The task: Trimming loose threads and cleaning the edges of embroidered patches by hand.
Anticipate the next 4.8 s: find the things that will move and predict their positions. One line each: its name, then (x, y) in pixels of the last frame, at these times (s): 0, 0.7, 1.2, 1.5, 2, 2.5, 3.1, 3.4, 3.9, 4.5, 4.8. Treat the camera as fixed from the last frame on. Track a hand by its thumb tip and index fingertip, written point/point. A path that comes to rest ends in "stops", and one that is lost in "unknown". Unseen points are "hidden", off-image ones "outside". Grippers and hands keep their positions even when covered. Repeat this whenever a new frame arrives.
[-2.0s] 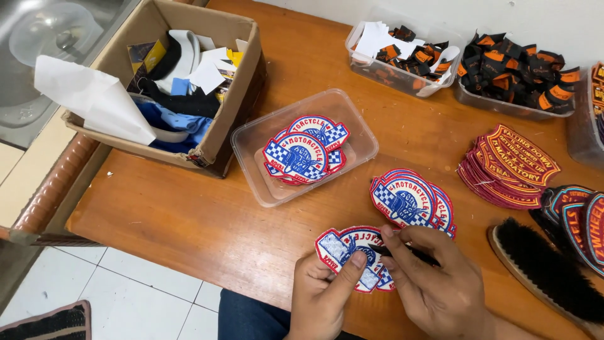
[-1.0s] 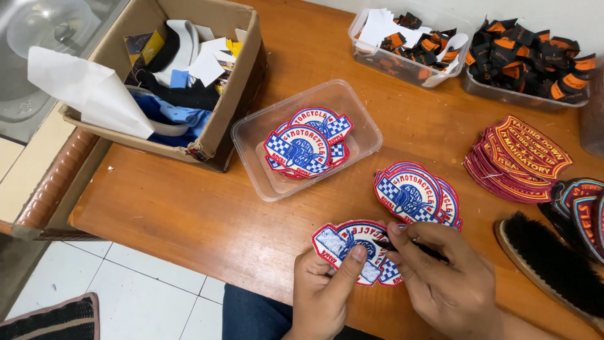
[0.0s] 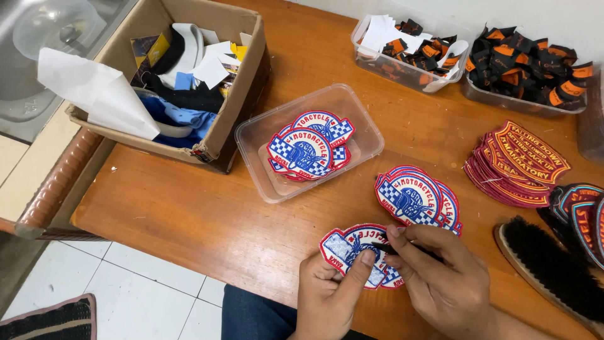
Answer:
small black thread snips: (402, 248) (395, 247) (395, 242) (398, 249) (385, 247) (382, 247) (390, 251) (393, 250) (382, 248) stops
right hand: (390, 251)/(393, 231) (389, 255)/(399, 241) (392, 252)/(396, 242) (397, 260)/(407, 239) (385, 257)/(390, 243) (385, 258)/(390, 248) (390, 260)/(394, 247) (390, 257)/(399, 241) (388, 259)/(391, 248) stops

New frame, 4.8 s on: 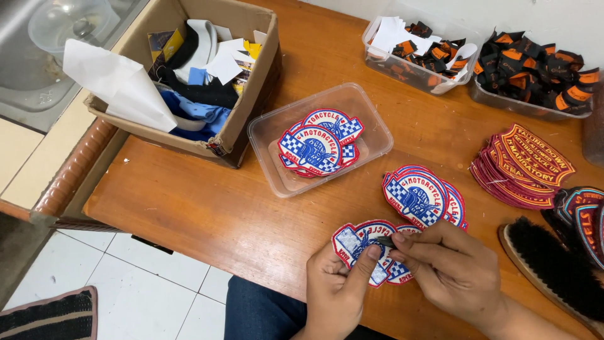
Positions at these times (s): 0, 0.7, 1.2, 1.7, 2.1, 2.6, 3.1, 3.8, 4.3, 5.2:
red, white and blue motorcycle patch: (369, 249) (370, 250) (392, 255) (398, 263) (436, 222) (438, 193) (439, 194) (444, 195) (443, 197) (442, 191)
small black thread snips: (389, 243) (391, 243) (423, 238) (463, 229) (496, 218) (493, 207) (494, 204) (494, 220) (492, 217) (498, 205)
left hand: (378, 247)/(385, 236) (378, 247)/(386, 236) (382, 251)/(400, 249) (385, 252)/(401, 249) (412, 201)/(445, 201) (419, 165)/(423, 194) (432, 202)/(446, 182) (440, 202)/(466, 179) (455, 172)/(451, 167) (444, 177)/(442, 166)
right hand: (395, 253)/(398, 246) (395, 251)/(399, 243) (396, 239)/(409, 235) (440, 215)/(438, 207) (462, 208)/(469, 199) (470, 199)/(473, 188) (478, 198)/(486, 180) (439, 217)/(495, 180) (470, 202)/(493, 175) (475, 198)/(496, 168)

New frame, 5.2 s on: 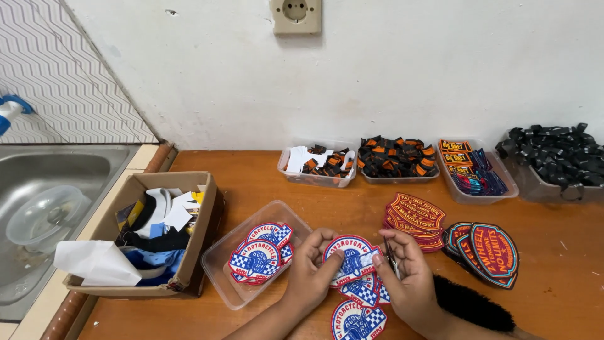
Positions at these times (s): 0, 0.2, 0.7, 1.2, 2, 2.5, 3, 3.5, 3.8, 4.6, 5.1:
red, white and blue motorcycle patch: (351, 262) (348, 266) (347, 259) (349, 260) (342, 268) stops
left hand: (345, 252)/(342, 245) (367, 264)/(366, 256) (340, 271)/(360, 231) (364, 270)/(332, 215) (350, 257)/(352, 254) (356, 258)/(358, 260) (357, 258)/(357, 260) (357, 258)/(359, 258) stops
right hand: (376, 260)/(380, 233) (373, 262)/(379, 236) (378, 265)/(374, 273) (379, 262)/(379, 272) (370, 255)/(371, 279) (373, 256)/(374, 282) stops

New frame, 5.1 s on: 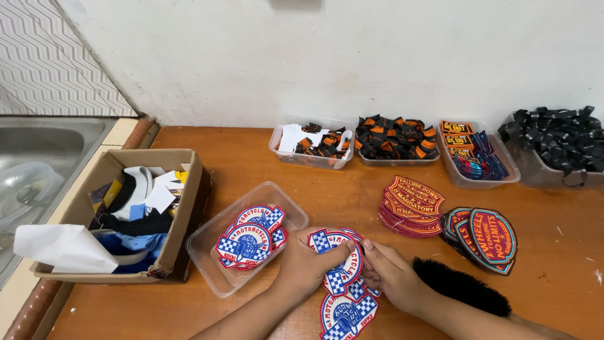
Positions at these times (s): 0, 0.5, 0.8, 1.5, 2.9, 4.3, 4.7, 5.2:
left hand: (353, 243)/(355, 240) (354, 243)/(356, 241) (356, 243)/(357, 241) (356, 242)/(357, 245) (353, 244)/(353, 246) (353, 243)/(353, 247) (354, 245)/(351, 252) (353, 245)/(355, 244)

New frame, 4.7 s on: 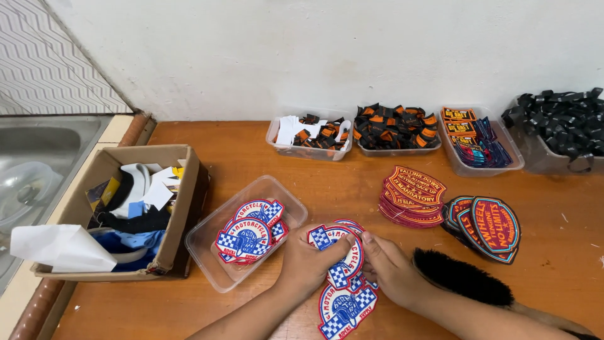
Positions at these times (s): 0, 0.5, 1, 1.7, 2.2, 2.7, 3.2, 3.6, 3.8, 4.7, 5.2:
right hand: (363, 235)/(359, 259) (362, 236)/(366, 260) (362, 236)/(369, 258) (361, 236)/(364, 259) (363, 236)/(374, 261) (361, 236)/(360, 258) (365, 237)/(360, 253) (364, 236)/(359, 253) (365, 236)/(360, 253) stops

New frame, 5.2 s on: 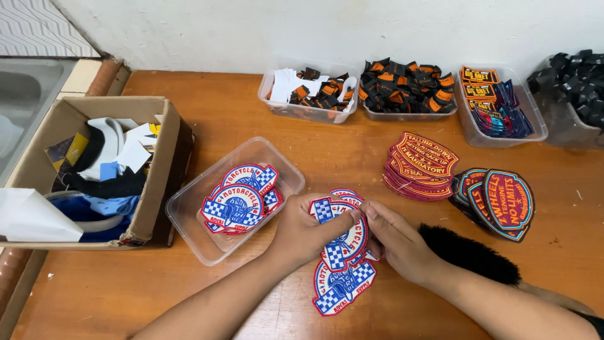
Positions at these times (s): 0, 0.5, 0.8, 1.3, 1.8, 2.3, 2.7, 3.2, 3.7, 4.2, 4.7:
left hand: (357, 212)/(356, 220) (350, 211)/(342, 229) (351, 212)/(353, 224) (352, 213)/(357, 219) (350, 211)/(349, 223) (350, 211)/(349, 222) (349, 210)/(349, 225) (349, 218)/(356, 214) (357, 223)/(366, 223) (355, 222)/(361, 222) (355, 222)/(359, 223)
right hand: (367, 211)/(363, 234) (364, 212)/(361, 235) (366, 211)/(359, 228) (367, 210)/(345, 214) (365, 210)/(365, 232) (364, 211)/(361, 232) (362, 212)/(363, 232) (368, 214)/(361, 235) (373, 206)/(380, 241) stops

